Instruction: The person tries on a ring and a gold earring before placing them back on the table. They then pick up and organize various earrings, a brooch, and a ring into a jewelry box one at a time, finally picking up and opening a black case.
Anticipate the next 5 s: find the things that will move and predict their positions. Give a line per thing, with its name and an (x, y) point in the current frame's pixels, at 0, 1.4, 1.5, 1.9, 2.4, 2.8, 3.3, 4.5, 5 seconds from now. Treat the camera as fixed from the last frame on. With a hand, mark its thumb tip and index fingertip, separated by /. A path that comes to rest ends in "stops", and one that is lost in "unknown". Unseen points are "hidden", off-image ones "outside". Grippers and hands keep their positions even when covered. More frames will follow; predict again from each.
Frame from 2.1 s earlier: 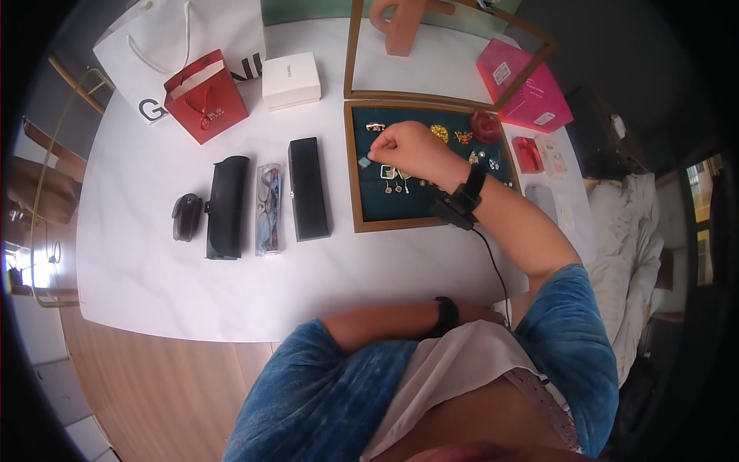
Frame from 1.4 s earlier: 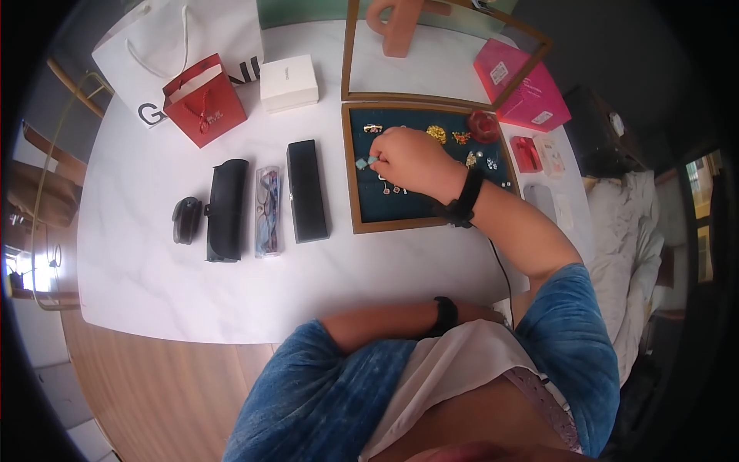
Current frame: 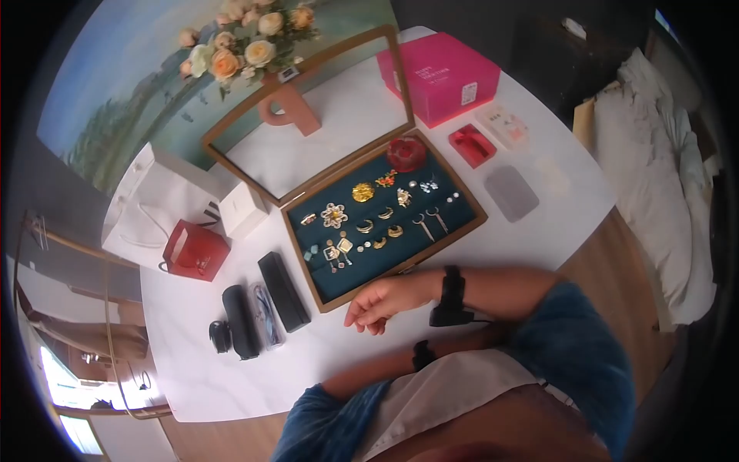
left hand: (493, 337)/(508, 335) (485, 302)/(499, 290) (476, 301)/(491, 288) (474, 289)/(487, 273) (475, 291)/(488, 276) (476, 290)/(490, 275) (477, 297)/(493, 282) (483, 336)/(497, 330) (515, 337)/(521, 318)
right hand: (360, 322)/(348, 327) (363, 316)/(351, 322) (365, 316)/(352, 321) (367, 315)/(355, 319) (368, 315)/(355, 319) (368, 315)/(355, 320) (369, 317)/(356, 321) (360, 300)/(349, 314) (360, 305)/(349, 314)

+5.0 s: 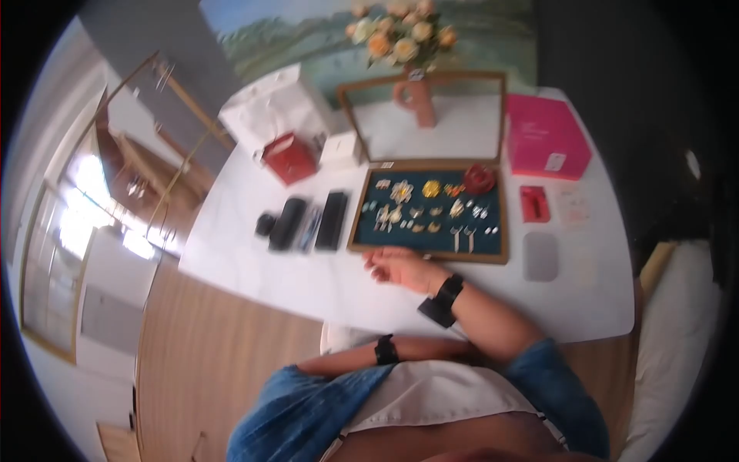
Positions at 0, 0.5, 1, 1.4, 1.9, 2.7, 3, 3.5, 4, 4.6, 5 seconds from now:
left hand: (465, 368)/(482, 361) (406, 334)/(411, 333) (348, 336)/(357, 333) (204, 340)/(181, 264) (294, 300)/(267, 243) (348, 283)/(356, 277) (348, 281)/(355, 276) (319, 318)/(327, 320) (396, 335)/(394, 343) (309, 365)/(305, 368) (294, 356)/(292, 355)
right hand: (376, 257)/(364, 259) (375, 259)/(365, 260) (389, 245)/(372, 254) (549, 201)/(518, 167) (559, 279)/(554, 252) (443, 291)/(433, 291) (450, 292)/(439, 292) (452, 292)/(441, 293) (450, 295)/(441, 299) (449, 298)/(441, 299) (444, 300)/(437, 297)

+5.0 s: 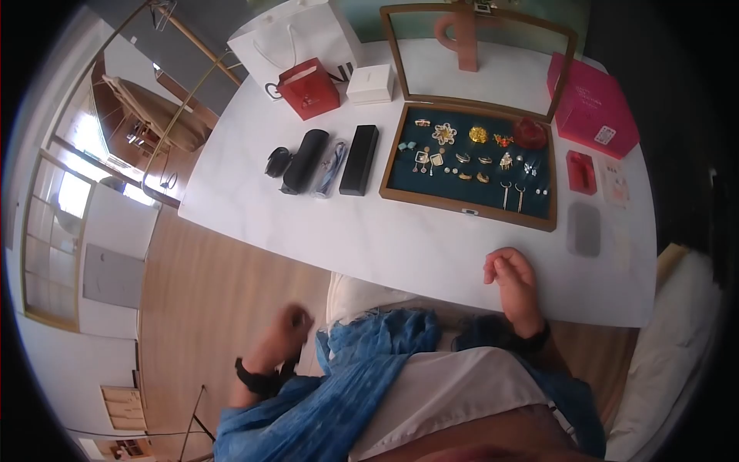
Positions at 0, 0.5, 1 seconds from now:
rounded black hard case: hidden (397, 216) (440, 235)
left hand: (312, 318)/(308, 316) (338, 183)/(376, 176) (430, 295)/(417, 196)
right hand: (493, 263)/(484, 259) (415, 257)/(400, 199) (475, 214)/(442, 196)

